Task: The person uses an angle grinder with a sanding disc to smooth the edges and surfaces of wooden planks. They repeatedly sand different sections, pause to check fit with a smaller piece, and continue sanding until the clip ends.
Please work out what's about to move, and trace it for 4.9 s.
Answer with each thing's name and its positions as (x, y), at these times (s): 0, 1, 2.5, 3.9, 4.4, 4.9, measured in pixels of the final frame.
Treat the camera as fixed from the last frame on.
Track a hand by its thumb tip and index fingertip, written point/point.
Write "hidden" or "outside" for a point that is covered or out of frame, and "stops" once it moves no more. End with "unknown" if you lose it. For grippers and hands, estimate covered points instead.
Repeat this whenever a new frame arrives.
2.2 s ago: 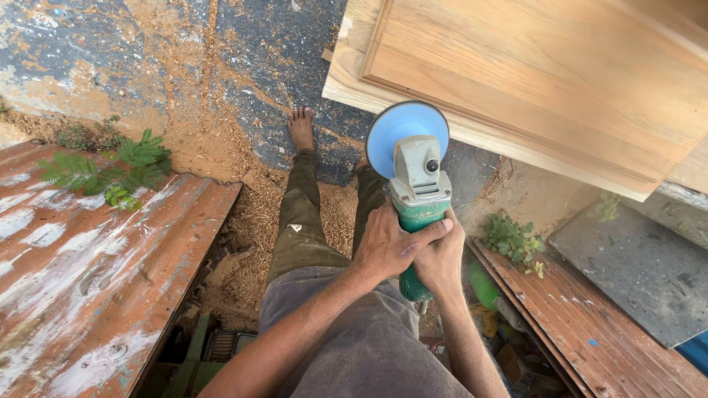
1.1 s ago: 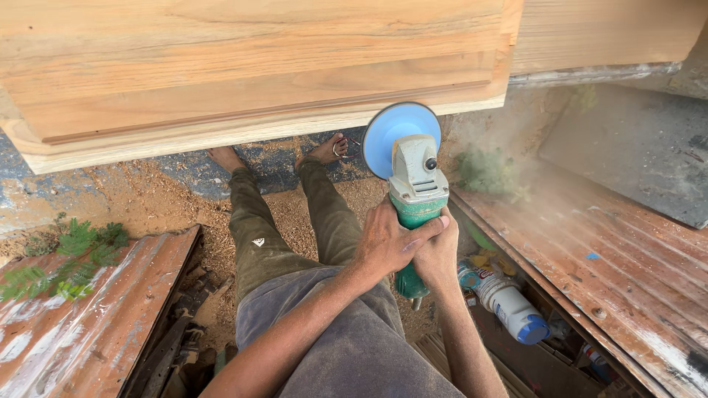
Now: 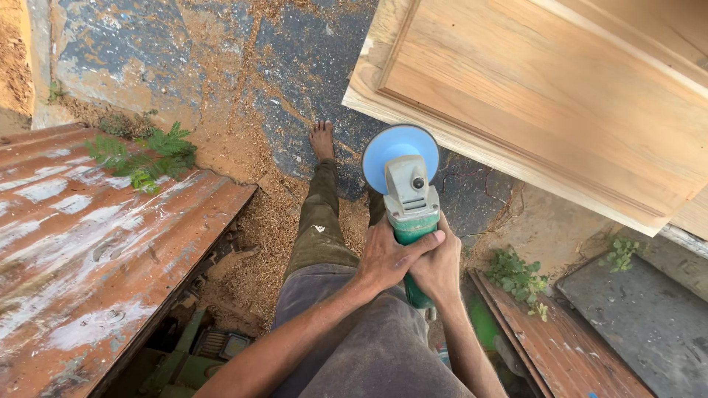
green angle grinder with blue sanding disc: (410, 205) (439, 202) (417, 189) (496, 216) (593, 248) (564, 261)
left hand: (440, 238)/(419, 215) (455, 239)/(435, 208) (439, 227)/(421, 208) (523, 254)/(492, 234) (619, 290)/(580, 262) (592, 303)/(548, 268)
right hand: (403, 234)/(417, 212) (419, 233)/(437, 222) (400, 220)/(417, 204) (478, 240)/(493, 225) (571, 268)/(577, 257) (544, 284)/(556, 270)

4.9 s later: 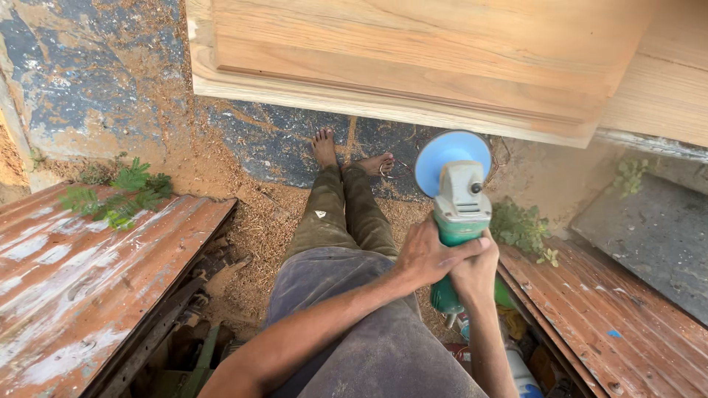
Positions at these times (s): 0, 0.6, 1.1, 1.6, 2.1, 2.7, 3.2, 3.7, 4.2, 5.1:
green angle grinder with blue sanding disc: (460, 208) (277, 168) (418, 180) (550, 195) (559, 221) (403, 189) (523, 200) (567, 205) (561, 234) (481, 191)
left hand: (482, 244)/(457, 218) (308, 184)/(305, 177) (452, 206)/(436, 199) (586, 228)/(548, 213) (593, 258)/(551, 234) (441, 212)/(423, 197) (553, 234)/(520, 218) (589, 245)/(555, 232) (594, 272)/(555, 250) (518, 221)/(489, 207)
right hand: (442, 236)/(457, 219) (290, 200)/(307, 181) (415, 211)/(427, 181) (543, 223)/(554, 199) (545, 245)/(555, 228) (414, 221)/(426, 196) (517, 226)/(525, 205) (566, 230)/(572, 209) (543, 258)/(552, 245) (482, 223)/(492, 193)

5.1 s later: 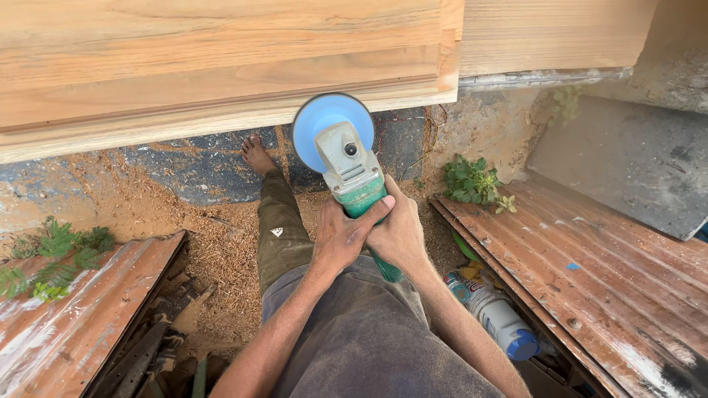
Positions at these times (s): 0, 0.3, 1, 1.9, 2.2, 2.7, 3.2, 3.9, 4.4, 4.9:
green angle grinder with blue sanding disc: (353, 177) (430, 163) (382, 178) (476, 172) (480, 197) (293, 193) (370, 175) (467, 170) (445, 183) (423, 159)
left hand: (389, 202)/(375, 190) (464, 199)/(436, 187) (425, 201)/(407, 194) (503, 216)/(475, 195) (507, 238)/(480, 217) (336, 211)/(324, 198) (403, 204)/(385, 191) (493, 212)/(469, 191) (479, 218)/(454, 200) (466, 183)/(439, 177)
right hand: (357, 211)/(367, 176) (421, 201)/(434, 172) (395, 211)/(405, 189) (467, 204)/(476, 187) (462, 223)/(475, 207) (313, 222)/(321, 188) (366, 205)/(377, 177) (454, 200)/(465, 184) (441, 206)/(450, 188) (431, 190)/(440, 166)

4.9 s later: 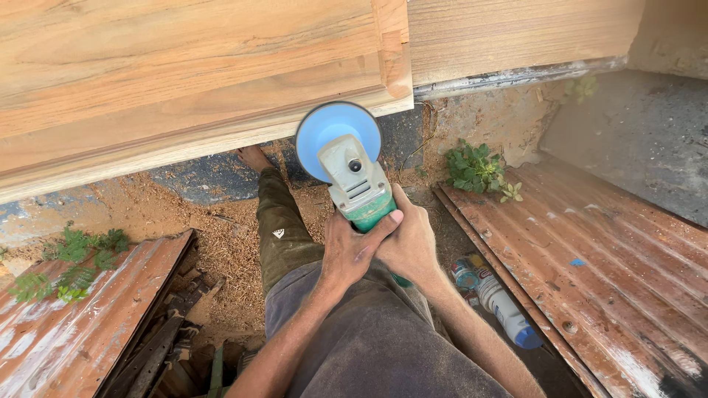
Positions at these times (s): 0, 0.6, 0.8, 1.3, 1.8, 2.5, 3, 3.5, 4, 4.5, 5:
green angle grinder with blue sanding disc: (358, 191) (408, 176) (431, 188) (400, 186) (487, 228) (472, 216) (438, 183) (451, 218) (453, 204) (413, 238) (187, 247)
large raised wooden door panel: (183, 72) (183, 72) (183, 72) (183, 72) (183, 72) (183, 72) (171, 74) (183, 73) (179, 67) (76, 38) (76, 38)
left hand: (398, 218)/(383, 205) (442, 211)/(417, 196) (461, 235)/(438, 212) (437, 219)/(408, 204) (411, 206)/(404, 192) (298, 154)/(307, 162) (249, 129)/(153, 65) (256, 127)/(168, 56) (253, 120)/(169, 57) (256, 242)/(246, 243) (178, 355)/(185, 283)
right hand: (365, 224)/(377, 197) (399, 210)/(412, 182) (416, 221)/(428, 196) (399, 219)/(409, 189) (450, 259)/(471, 241) (435, 249)/(456, 228) (403, 224)/(425, 199) (414, 253)/(438, 232) (416, 241)/(439, 218) (377, 270)/(404, 253) (161, 294)/(193, 255)

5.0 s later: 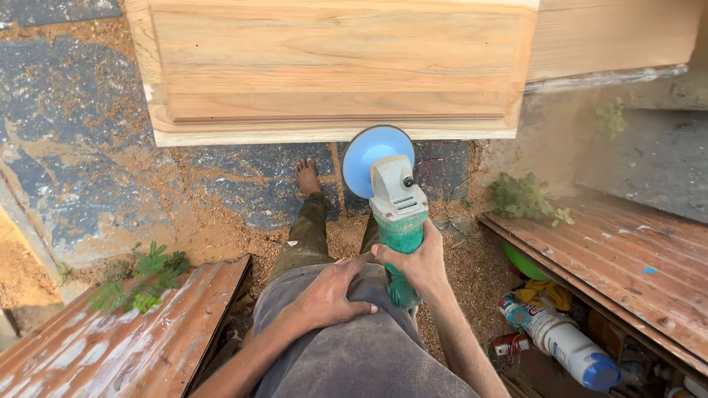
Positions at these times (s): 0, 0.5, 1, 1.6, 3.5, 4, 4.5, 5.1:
green angle grinder with blue sanding disc: (397, 208) (602, 203) outside outside hidden hidden outside hidden
large raised wooden door panel: (337, 66) (337, 66) (337, 66) outside hidden hidden outside (449, 1)
short wooden rail with tenon ends: hidden hidden hidden hidden (375, 358) (475, 373) (403, 236) (327, 104)
left hand: (378, 310)/(377, 247) (432, 280)/(459, 224) (647, 216)/(652, 183) outside unknown
right hand: (376, 247)/(396, 217) (500, 216)/(523, 198) outside/(697, 107) outside (357, 323)/(370, 385) outside/(478, 346) (412, 285)/(407, 215) (347, 88)/(338, 117)

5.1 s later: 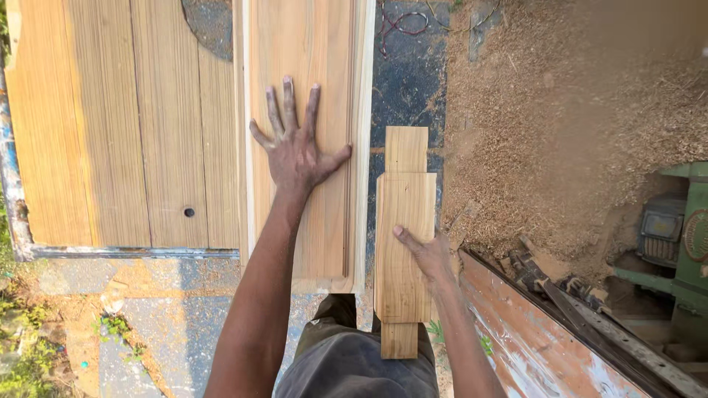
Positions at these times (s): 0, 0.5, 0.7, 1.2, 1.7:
large raised wooden door panel: (306, 116) (304, 132) (304, 135) (305, 136) (308, 105)
short wooden rail with tenon ends: (405, 243) (390, 255) (393, 254) (393, 254) (436, 262)
left hand: (350, 152)/(314, 85) (349, 119)/(309, 61) (351, 120)/(314, 66) (350, 108)/(308, 59) (357, 132)/(319, 72)
right hand: (395, 232)/(411, 224) (378, 251)/(394, 239) (382, 248)/(398, 237) (382, 255)/(397, 239) (430, 262)/(445, 244)

